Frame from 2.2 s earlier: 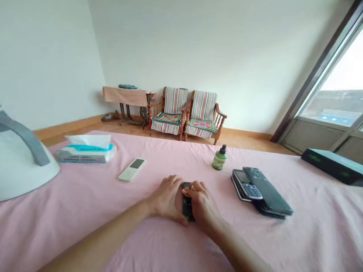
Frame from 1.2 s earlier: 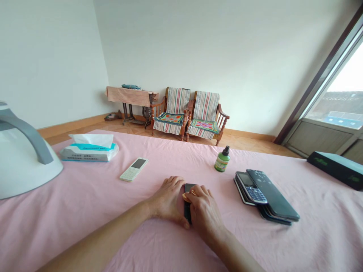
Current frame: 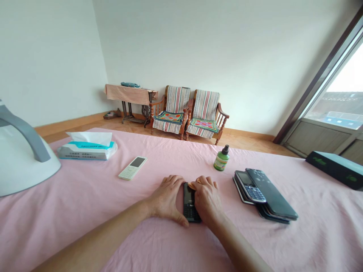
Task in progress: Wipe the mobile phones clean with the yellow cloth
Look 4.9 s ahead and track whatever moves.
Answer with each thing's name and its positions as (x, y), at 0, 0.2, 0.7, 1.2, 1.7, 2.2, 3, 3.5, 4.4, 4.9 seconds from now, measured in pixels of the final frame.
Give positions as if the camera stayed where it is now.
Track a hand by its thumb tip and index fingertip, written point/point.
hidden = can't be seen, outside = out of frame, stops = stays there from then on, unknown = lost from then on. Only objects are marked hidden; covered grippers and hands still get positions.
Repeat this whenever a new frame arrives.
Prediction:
yellow cloth: (192, 186) (187, 187) (185, 198) (187, 198) (190, 200) (194, 192) (195, 210) (188, 210) (190, 206) (199, 204)
right hand: (195, 190)/(188, 191) (194, 193)/(182, 188) (193, 202)/(184, 207) (191, 197)/(183, 204) (196, 200)/(190, 207) (198, 193)/(192, 200) (202, 208)/(199, 215) (197, 206)/(193, 214) (192, 210)/(191, 211) (199, 202)/(197, 210)

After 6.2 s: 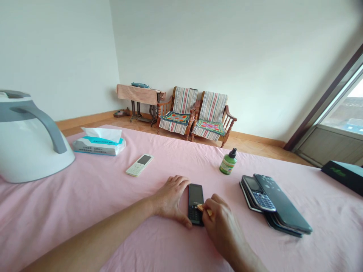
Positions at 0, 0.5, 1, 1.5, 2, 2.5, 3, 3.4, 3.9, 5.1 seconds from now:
yellow cloth: (204, 209) (202, 208) (197, 207) (192, 208) (199, 207) (200, 211) (206, 209) (210, 211) (202, 214) (197, 208)
left hand: (192, 231)/(194, 186) (191, 230)/(194, 186) (192, 230)/(194, 185) (191, 230)/(194, 185) (196, 227)/(191, 186) (200, 217)/(202, 190) (199, 230)/(197, 187) (196, 231)/(197, 182) (196, 226)/(196, 186) (198, 228)/(197, 187)
right hand: (207, 210)/(202, 217) (204, 209)/(199, 216) (202, 209)/(195, 214) (199, 210)/(191, 214) (204, 210)/(198, 215) (204, 212)/(197, 215) (206, 208)/(201, 214) (213, 211)/(209, 215) (206, 214)/(199, 218) (201, 208)/(196, 214)

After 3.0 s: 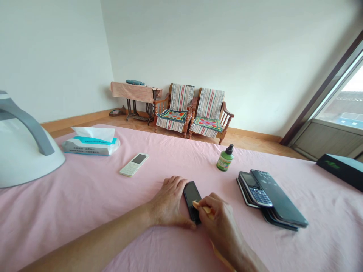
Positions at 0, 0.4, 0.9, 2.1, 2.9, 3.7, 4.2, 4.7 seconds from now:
yellow cloth: (203, 208) (207, 209) (198, 212) (193, 207) (195, 209) (226, 255) (229, 256) (198, 219)
right hand: (202, 206)/(198, 213) (210, 209)/(205, 213) (203, 212)/(196, 217) (198, 206)/(193, 213) (199, 211)/(196, 221) (209, 214)/(200, 220) (212, 216)/(204, 220) (205, 217)/(198, 222)

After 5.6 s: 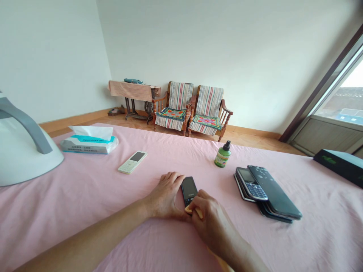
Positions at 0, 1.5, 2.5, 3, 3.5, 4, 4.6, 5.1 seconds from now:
yellow cloth: (194, 212) (220, 254) (222, 252) (222, 254) (214, 257) (215, 256) (218, 257) (219, 254)
right hand: (198, 213)/(189, 216) (203, 212)/(196, 217) (209, 215)/(202, 216) (206, 213)/(199, 218) (199, 214)/(190, 222) (198, 215)/(190, 221) (199, 215)/(189, 221) (203, 213)/(195, 218)

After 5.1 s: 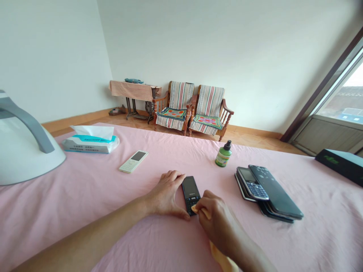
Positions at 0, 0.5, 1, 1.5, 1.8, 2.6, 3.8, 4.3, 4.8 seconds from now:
yellow cloth: (220, 253) (220, 242) (219, 245) (217, 239) (213, 232) (208, 222) (213, 220) (212, 242) (211, 247)
left hand: (191, 221)/(190, 178) (192, 223)/(191, 178) (187, 222)/(191, 178) (188, 223)/(190, 176) (188, 221)/(191, 177) (188, 223)/(191, 177) (187, 220)/(197, 189) (187, 220)/(191, 178) (187, 221)/(190, 180)
right hand: (204, 212)/(196, 217) (213, 202)/(208, 206) (204, 208)/(196, 213) (202, 206)/(194, 208) (202, 197)/(194, 200) (197, 192)/(193, 196) (207, 189)/(205, 195) (196, 202)/(187, 205) (190, 201)/(182, 206)

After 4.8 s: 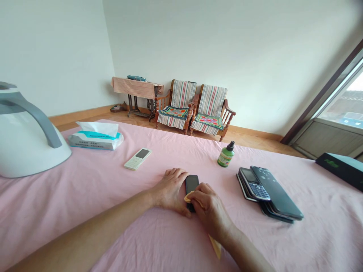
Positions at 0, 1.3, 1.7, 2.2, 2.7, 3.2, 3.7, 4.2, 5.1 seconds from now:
yellow cloth: (214, 243) (218, 244) (210, 229) (196, 192) (190, 199) (208, 196) (222, 215) (222, 215) (193, 192)
left hand: (190, 218)/(193, 178) (191, 218)/(193, 176) (192, 218)/(194, 178) (190, 217)/(193, 177) (190, 217)/(193, 177) (193, 217)/(196, 177) (193, 217)/(198, 179) (197, 189)/(189, 197) (193, 199)/(187, 203)
right hand: (194, 199)/(186, 204) (201, 199)/(193, 202) (201, 188)/(192, 190) (200, 194)/(192, 196) (198, 205)/(189, 209) (206, 197)/(199, 194) (213, 185)/(210, 188) (213, 184)/(210, 183) (199, 195)/(190, 194)

